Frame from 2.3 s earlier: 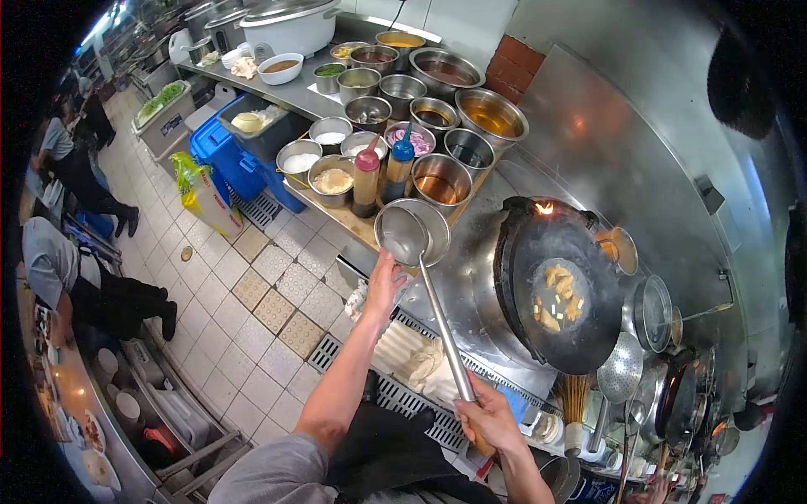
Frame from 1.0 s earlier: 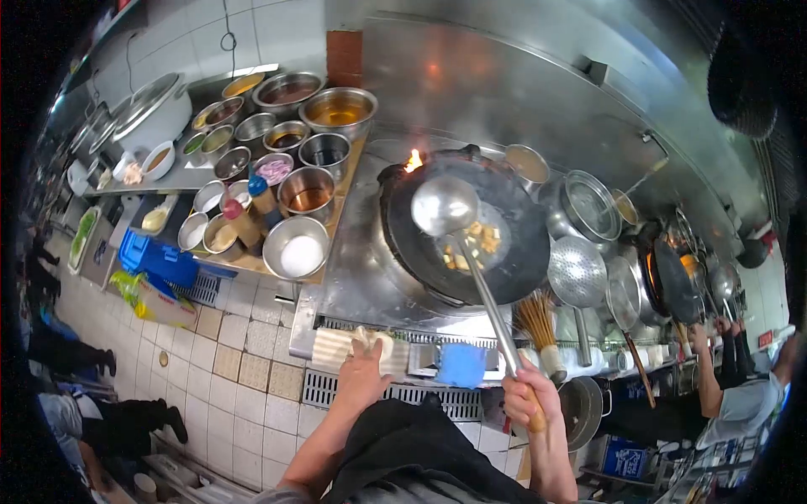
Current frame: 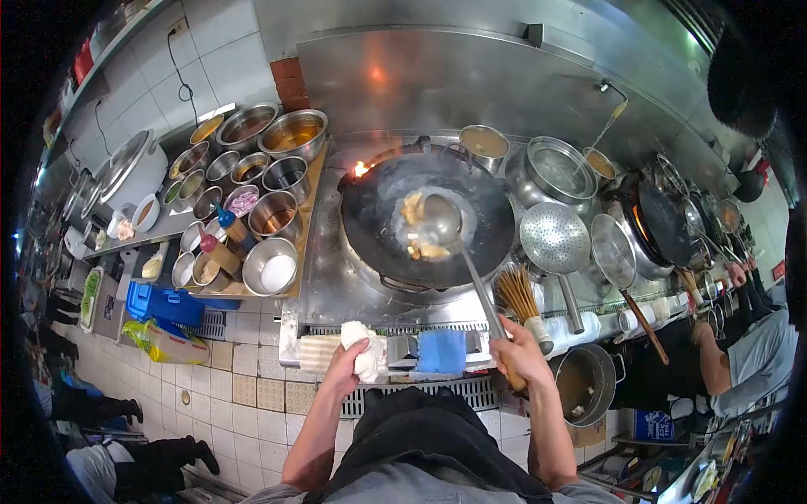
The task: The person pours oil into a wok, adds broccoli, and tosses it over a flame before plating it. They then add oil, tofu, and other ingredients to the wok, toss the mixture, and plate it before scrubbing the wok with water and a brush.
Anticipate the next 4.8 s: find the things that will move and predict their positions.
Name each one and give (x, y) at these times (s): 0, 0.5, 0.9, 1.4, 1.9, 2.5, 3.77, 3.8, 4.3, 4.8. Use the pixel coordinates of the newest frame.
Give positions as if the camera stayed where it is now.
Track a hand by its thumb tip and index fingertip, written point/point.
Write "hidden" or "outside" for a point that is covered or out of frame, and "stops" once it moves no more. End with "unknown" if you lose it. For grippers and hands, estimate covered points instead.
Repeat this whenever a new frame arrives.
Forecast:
long steel ladle with wooden grip: (473, 273) (474, 261) (479, 267) (536, 275) (567, 285) (561, 301) (547, 307) (547, 307) (555, 305) (567, 242)
large black wok: (429, 220) (429, 220) (429, 220) (432, 235) (427, 257) (439, 248) (444, 236) (444, 238) (445, 252) (440, 231)
small white cloth: (364, 350) (372, 312) (392, 285) (410, 306) (398, 336) (420, 355) (428, 313) (427, 312) (434, 326) (430, 312)
left hand: (365, 341)/(370, 336) (364, 293)/(378, 299) (392, 269)/(396, 271) (407, 287)/(414, 290) (388, 316)/(396, 317) (415, 334)/(420, 332) (418, 293)/(425, 298) (417, 293)/(425, 299) (424, 304)/(431, 310) (425, 301)/(430, 301)
right hand: (492, 343)/(489, 318) (485, 331)/(488, 303) (495, 360)/(501, 328) (537, 383)/(547, 347) (556, 385)/(568, 354) (564, 363)/(574, 341) (476, 389)/(481, 372) (476, 388)/(481, 372) (571, 362)/(555, 360) (555, 354)/(557, 350)

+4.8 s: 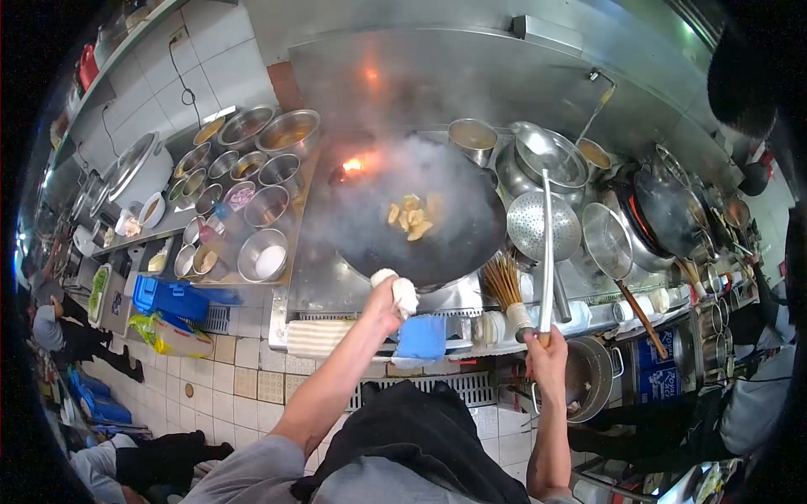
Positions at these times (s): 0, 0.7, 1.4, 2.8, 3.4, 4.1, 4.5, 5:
long steel ladle with wooden grip: (549, 227) (315, 258) (288, 290) (465, 206) (556, 266) (545, 288) stops
large black wok: (416, 217) (395, 210) (395, 210) (410, 229) (415, 232) (418, 210) stops
small white cloth: (400, 292) (335, 310) (260, 295) (394, 309) (394, 334) (391, 285) (392, 280) (393, 278)
left hand: (399, 284)/(403, 284) (336, 295)/(343, 294) (256, 287)/(264, 283) (390, 289)/(398, 289) (395, 314)/(400, 310) (387, 267)/(394, 273) (393, 263)/(400, 269) (398, 265)/(403, 270)
right hand: (529, 337)/(533, 334) (338, 350)/(335, 328) (302, 342)/(301, 329) (482, 336)/(491, 294) (543, 338)/(553, 317) (530, 360)/(518, 363) (454, 370)/(459, 360) (464, 373)/(468, 358)

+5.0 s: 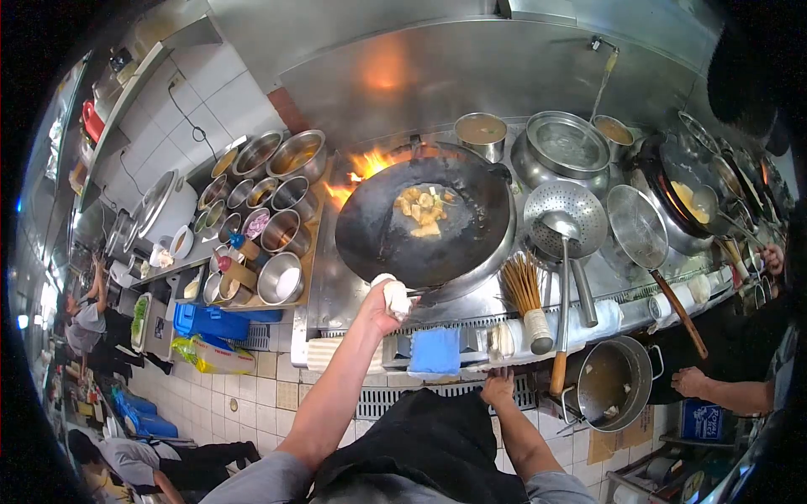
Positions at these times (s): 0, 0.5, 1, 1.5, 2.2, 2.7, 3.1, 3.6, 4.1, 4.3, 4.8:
long steel ladle with wooden grip: (565, 290) (565, 290) (565, 290) (565, 290) (557, 255) (449, 253) (428, 269) (420, 363) (338, 482) (289, 503) outside
large black wok: (422, 220) (424, 244) (423, 240) (428, 228) (416, 243) (395, 242) (348, 246) (311, 307) (299, 503) outside outside
small white cloth: (393, 295) (395, 315) (401, 311) (399, 314) (402, 319) (396, 332) (356, 334) (325, 362) (323, 450) (295, 469) (267, 473)
left hand: (398, 280)/(404, 286) (391, 295)/(402, 299) (399, 292)/(406, 295) (395, 293)/(404, 300) (397, 295)/(406, 301) (397, 318)/(398, 319) (359, 320)/(362, 318) (331, 360)/(337, 351) (328, 454)/(336, 447) (303, 474)/(303, 473) (275, 477)/(275, 480)
right hand: (488, 383)/(494, 366) (487, 384)/(493, 367) (488, 383)/(494, 367) (487, 385)/(497, 364) (539, 392)/(540, 381) (470, 334)/(476, 306) (431, 380)/(444, 346) (361, 452)/(392, 432) outside/(306, 501) outside outside

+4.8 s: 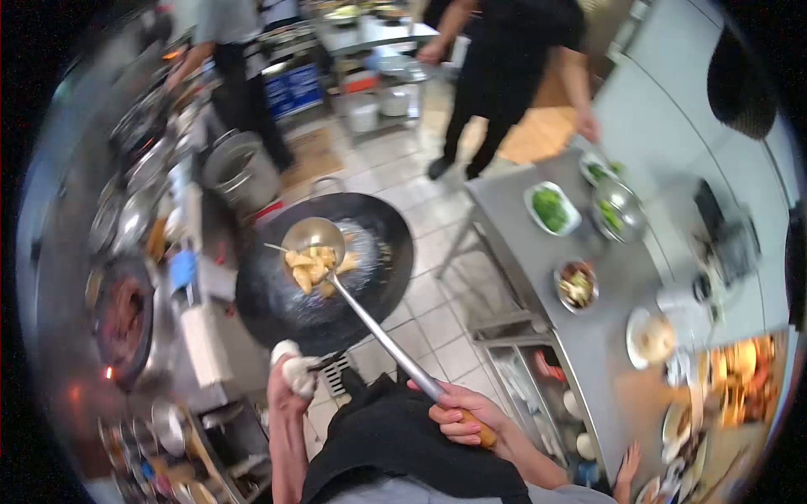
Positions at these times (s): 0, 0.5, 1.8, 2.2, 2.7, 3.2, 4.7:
long steel ladle with wooden grip: (366, 315) (591, 274) (598, 265) (538, 278) (391, 315) (337, 358) (598, 280)
large black wok: (325, 273) (333, 270) (338, 278) (332, 279) (325, 285) (327, 298) (320, 296)
small white cloth: (295, 369) (294, 373) (298, 377) (307, 372) (305, 376) (312, 369) (283, 386)
left hand: (290, 355)/(298, 355) (293, 359)/(298, 359) (298, 360)/(301, 359) (307, 360)/(310, 358) (306, 364)/(306, 360) (315, 359)/(314, 357) (280, 365)/(281, 365)
right hand: (445, 398)/(418, 385) (568, 337)/(568, 321) (570, 329)/(582, 304) (530, 380)/(541, 347) (432, 393)/(430, 356) (412, 428)/(393, 408) (570, 333)/(574, 313)

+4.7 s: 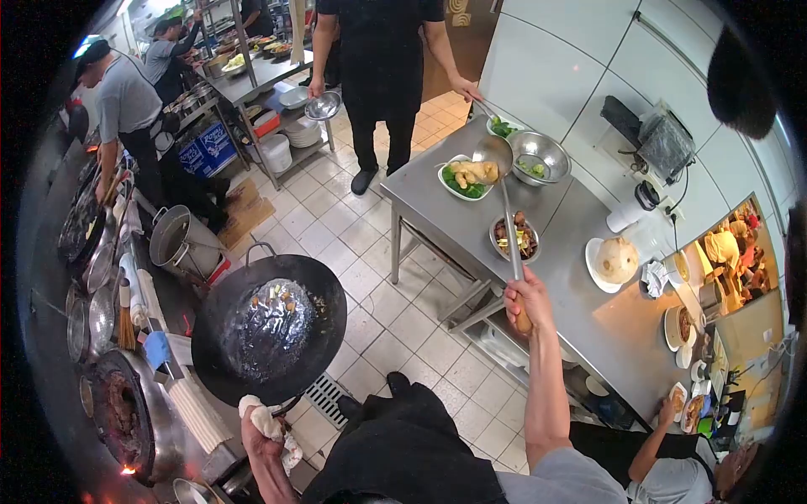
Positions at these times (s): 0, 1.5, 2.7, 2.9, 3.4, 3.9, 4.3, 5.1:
long steel ladle with wooden grip: (509, 220) (518, 221) (334, 289) (340, 312) (304, 362) (435, 264) (506, 212) (491, 228)
large black wok: (270, 329) (276, 321) (261, 327) (263, 320) (289, 335) (281, 325) (277, 330) (288, 334)
small white cloth: (265, 421) (262, 411) (264, 411) (271, 398) (288, 404) (268, 421) (269, 423) (278, 420)
left hand: (256, 402)/(257, 402) (258, 393)/(266, 393) (265, 403)/(260, 395) (272, 390)/(266, 384) (286, 395)/(283, 392) (266, 407)/(265, 409) (263, 405)/(263, 407) (274, 408)/(277, 406)
right hand: (510, 283)/(509, 263) (504, 296)/(515, 265) (410, 347)/(396, 317) (392, 368)/(386, 341) (379, 398)/(358, 393) (477, 349)/(465, 320) (516, 276)/(518, 247) (509, 315)/(508, 282)

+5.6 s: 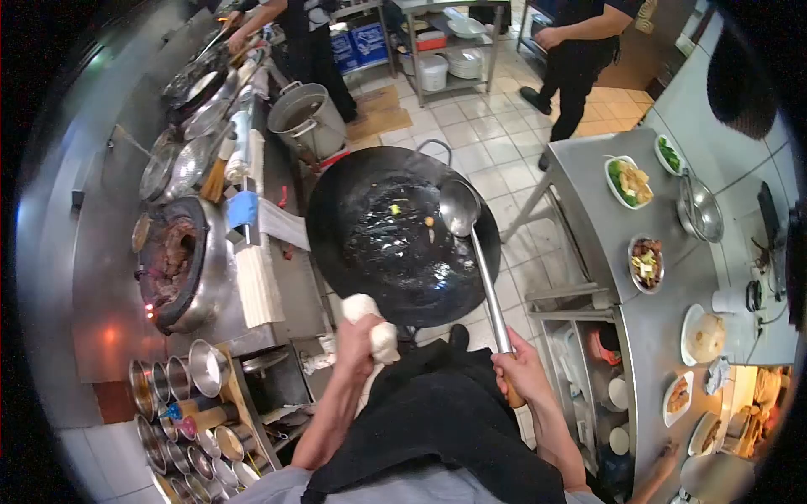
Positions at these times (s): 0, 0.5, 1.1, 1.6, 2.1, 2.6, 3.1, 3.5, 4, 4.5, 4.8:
long steel ladle with wooden grip: (484, 271) (408, 275) (449, 264) (426, 286) (438, 291) (460, 305) (666, 250) (669, 239) stops
large black wok: (402, 237) (407, 250) (395, 246) (402, 260) (389, 240) (415, 268) (374, 260) (366, 267) (367, 271) (365, 268) (349, 261)
small white cloth: (375, 329) (380, 332) (373, 331) (351, 331) (364, 311) (350, 329) (331, 339) (323, 345) (319, 346) (311, 347) (292, 352)
left hand: (377, 319)/(377, 314) (381, 322)/(374, 315) (378, 322)/(371, 313) (356, 320)/(357, 319) (368, 302)/(364, 296) (355, 310)/(356, 313) (328, 317)/(326, 319) (321, 323)/(317, 325) (319, 327)/(319, 326) (316, 324)/(320, 324) (286, 326)/(308, 333)
right hand: (493, 359)/(499, 323) (469, 357)/(449, 338) (467, 341)/(463, 317) (492, 363)/(471, 346) (482, 370)/(470, 342) (512, 391)/(492, 367) (650, 328)/(655, 297) (652, 304)/(662, 277) (646, 320)/(660, 292) (644, 327)/(662, 299) (645, 327)/(662, 298)

